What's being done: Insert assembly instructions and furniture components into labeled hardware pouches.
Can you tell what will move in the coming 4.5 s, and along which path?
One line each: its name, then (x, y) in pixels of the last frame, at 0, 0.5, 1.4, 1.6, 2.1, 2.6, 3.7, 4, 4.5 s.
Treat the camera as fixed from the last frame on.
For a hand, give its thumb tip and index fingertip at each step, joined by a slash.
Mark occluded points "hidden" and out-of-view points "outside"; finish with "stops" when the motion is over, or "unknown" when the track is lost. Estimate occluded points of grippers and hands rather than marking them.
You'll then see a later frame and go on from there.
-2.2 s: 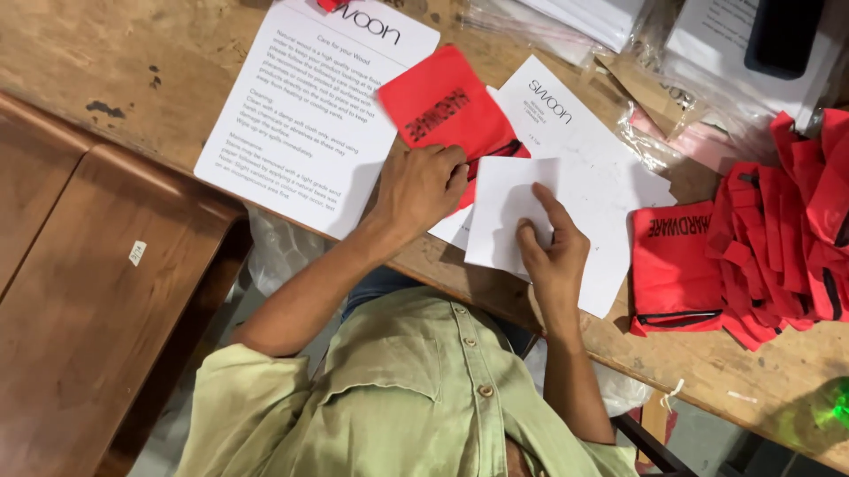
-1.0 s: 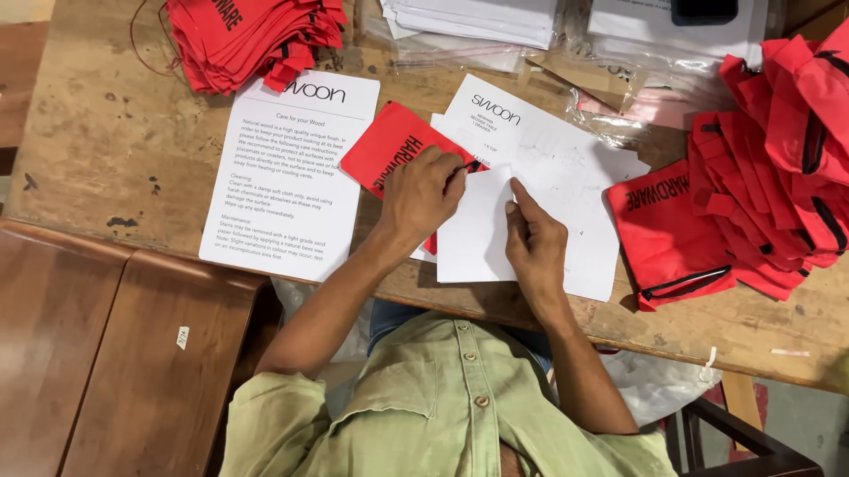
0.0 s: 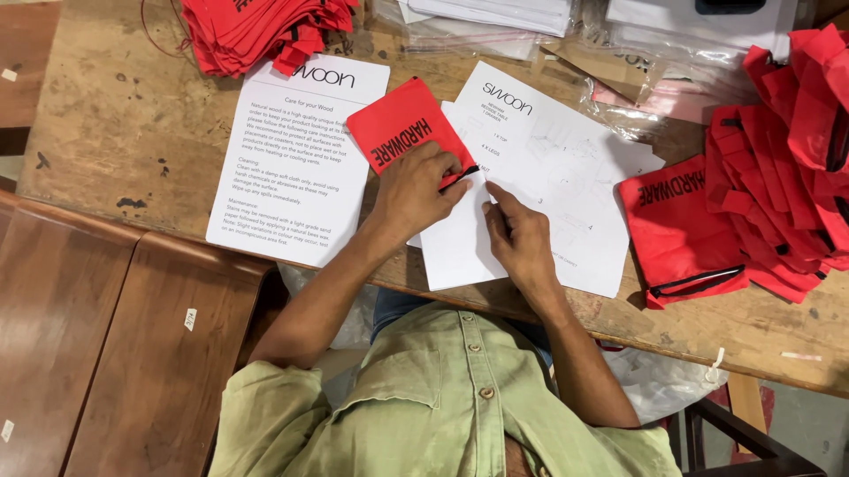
red HARDWARE zip pouch: (405, 136) (418, 127) (433, 126) (427, 123) (451, 122) (486, 111) (488, 104) (502, 107) (543, 126)
folded white paper packet: (460, 236) (460, 239) (463, 228) (461, 227) (500, 209) (511, 202) (524, 210) (533, 207) (585, 182)
left hand: (465, 185)/(453, 175) (471, 181)/(468, 174) (477, 184)/(484, 172) (461, 179)/(470, 166) (455, 188)/(459, 171) (462, 192)/(447, 144) (477, 196)/(494, 175) (499, 202)/(517, 184) (526, 217)/(544, 198)
right hand: (489, 211)/(490, 184) (484, 208)/(476, 183) (492, 192)/(502, 173) (482, 188)/(505, 170) (518, 228)/(510, 231) (530, 221)/(521, 224) (536, 215)/(529, 217) (540, 224)/(535, 221) (575, 197)/(573, 189)

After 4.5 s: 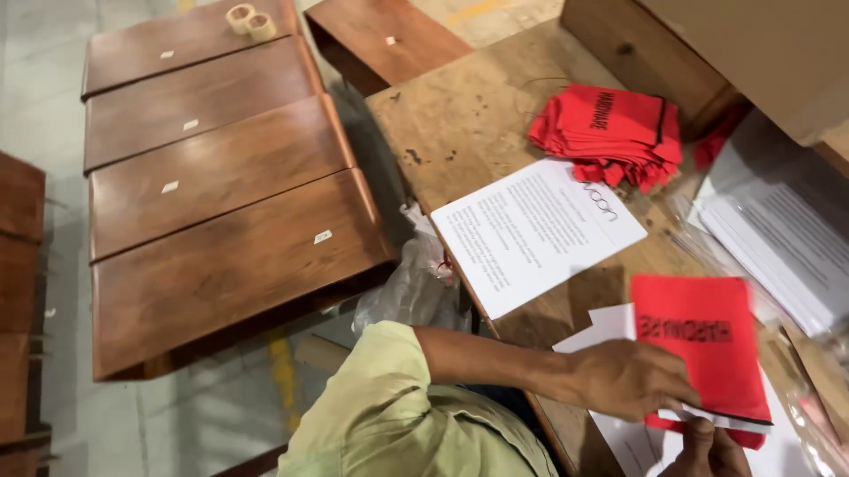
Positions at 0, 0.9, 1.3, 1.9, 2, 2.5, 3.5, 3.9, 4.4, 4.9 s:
red HARDWARE zip pouch: (698, 347) (642, 338) (639, 352) outside outside outside outside outside hidden hidden
Swoon assembly instruction sheet: (766, 400) (766, 400) (766, 400) (766, 400) (766, 400) (766, 400) (692, 368) (687, 367) (697, 381) (699, 378)
left hand: (662, 397)/(691, 397) (628, 392)/(661, 377) (626, 388)/(638, 388) (624, 393)/(642, 405) (623, 395)/(641, 408) (624, 397)/(639, 397) (627, 376)/(643, 376) (627, 364)/(645, 359) (605, 343)/(607, 281) (600, 349)/(609, 282)
right hand: (699, 423)/(697, 417) (670, 403)/(736, 394) (691, 426)/(716, 403) outside outside outside (623, 476)/(683, 448) (626, 453)/(659, 433) stops

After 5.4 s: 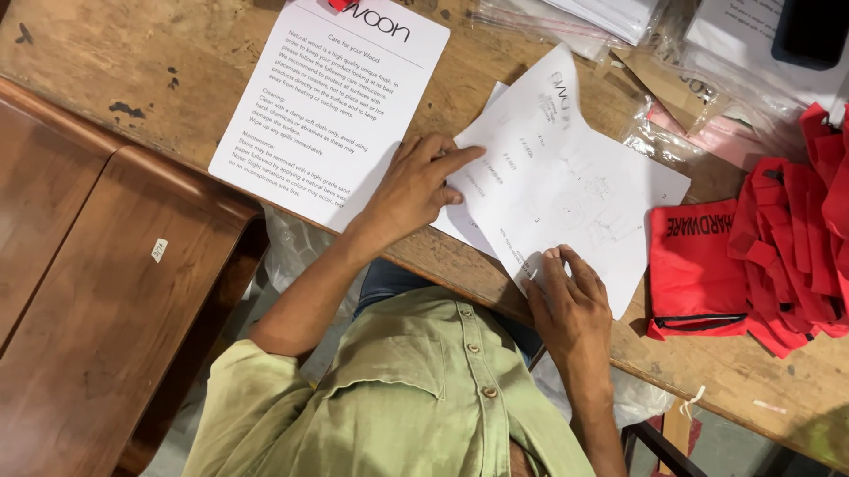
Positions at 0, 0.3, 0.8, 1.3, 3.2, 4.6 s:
Swoon assembly instruction sheet: (568, 183) (560, 179) (555, 182) (597, 148) hidden (620, 124)
Swoon wood care sheet: (329, 109) (329, 109) (329, 109) (329, 109) (329, 109) (341, 144)
left hand: (459, 200)/(479, 149) (465, 178)/(477, 151) (456, 154)/(462, 147) (388, 251)/(364, 164) (373, 214)/(403, 188) (340, 227)/(340, 225)
right hand: (529, 281)/(546, 252) (522, 282)/(540, 252) (542, 261)/(548, 246) (597, 250)/(590, 253) unknown

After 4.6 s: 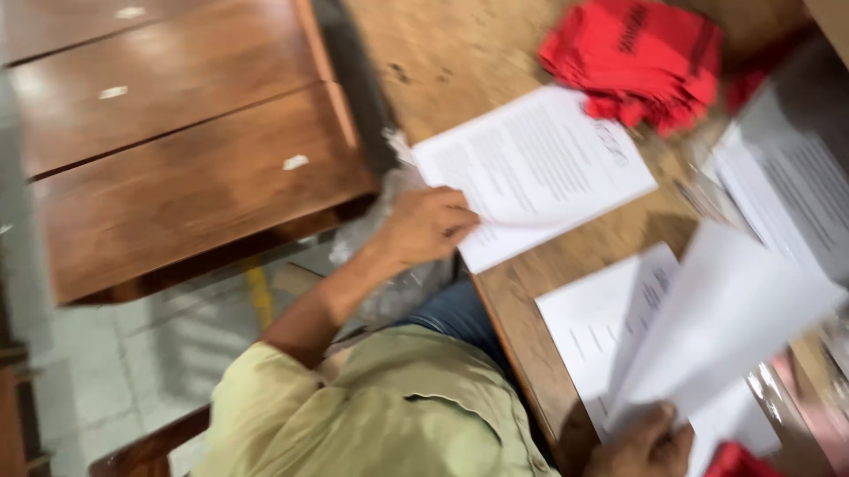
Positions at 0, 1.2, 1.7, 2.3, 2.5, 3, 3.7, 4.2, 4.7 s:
Swoon assembly instruction sheet: (716, 318) (718, 312) (708, 308) (536, 207) (512, 233) (499, 236) (664, 344) (701, 363) (685, 327)
Swoon wood care sheet: (533, 172) (532, 166) (501, 161) (450, 269) (415, 209) (483, 248) (660, 352) hidden hidden
left hand: (473, 226)/(474, 225) (452, 157)/(420, 105) (436, 121)/(431, 112) (446, 164)/(454, 174) (428, 145)/(440, 161) (447, 171)/(456, 162) (546, 227)/(553, 231) (604, 247)/(612, 241) (598, 244)/(598, 221)
right hand: (666, 404)/(649, 406) (670, 399)/(660, 398) (669, 392)/(657, 392) (584, 316)/(561, 288) (564, 318)/(536, 289) (529, 327)/(514, 299) (715, 344)/(735, 338) (759, 412)/(780, 416) (704, 394)/(737, 406)

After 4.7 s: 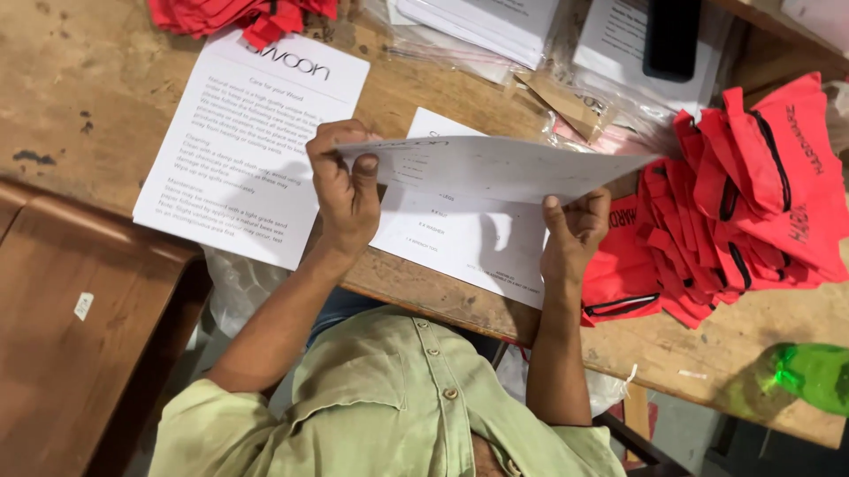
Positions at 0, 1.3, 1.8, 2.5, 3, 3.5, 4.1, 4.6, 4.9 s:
Swoon assembly instruction sheet: (497, 166) (488, 165) (444, 182) (436, 184) (431, 194) (436, 194) (477, 206) (505, 148) (502, 165)
Swoon wood care sheet: hidden hidden (444, 182) (436, 184) (431, 194) (436, 194) (477, 206) (505, 148) (502, 165)
left hand: (376, 159)/(361, 137) (392, 135)/(398, 133) (391, 141)/(413, 152) (397, 145)/(410, 166) (391, 155)/(386, 136) (390, 161)/(387, 101) (439, 146)/(447, 84) (490, 248)/(502, 205) (469, 263)/(476, 230)
right hand: (550, 198)/(574, 187) (594, 220)/(588, 225) (465, 245)/(434, 212) (418, 275)/(415, 212) (432, 189)/(454, 134) (445, 172)/(463, 130) (524, 242)/(542, 205) (526, 185)/(512, 183) (516, 218)/(538, 190)

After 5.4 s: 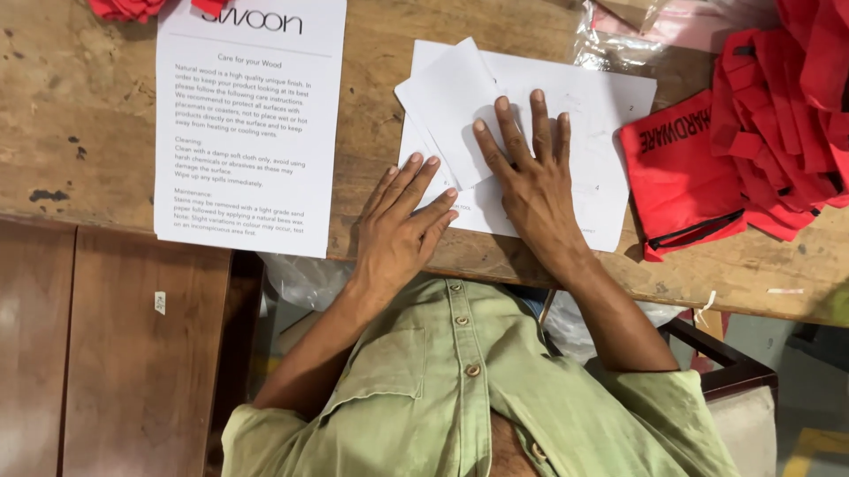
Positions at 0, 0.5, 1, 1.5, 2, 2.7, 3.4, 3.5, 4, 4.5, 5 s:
Swoon assembly instruction sheet: (458, 113) (457, 111) (454, 107) (450, 105) (453, 108) (474, 127) (454, 107) (446, 119) (456, 125) (452, 127) (483, 112)
Swoon wood care sheet: (458, 113) (457, 111) (454, 107) (450, 105) (453, 108) (474, 127) (454, 107) (446, 119) (456, 125) (452, 127) (483, 112)
left hand: (454, 215)/(456, 193) (454, 214)/(452, 192) (444, 212)/(465, 182) (443, 213)/(461, 178) (472, 192)/(457, 193) (514, 210)/(534, 150) (499, 151)/(507, 104) (483, 112)/(484, 75) (448, 72)/(430, 18) outside (282, 31)/(280, 18)
right hand: (514, 167)/(478, 124) (499, 171)/(462, 139) (497, 169)/(459, 139) (493, 168)/(459, 137) (500, 171)/(466, 130) (528, 216)/(529, 170) (526, 210)/(534, 172) (525, 210)/(533, 180) (483, 149)/(521, 143) (486, 157)/(510, 160) (527, 145)/(526, 127)

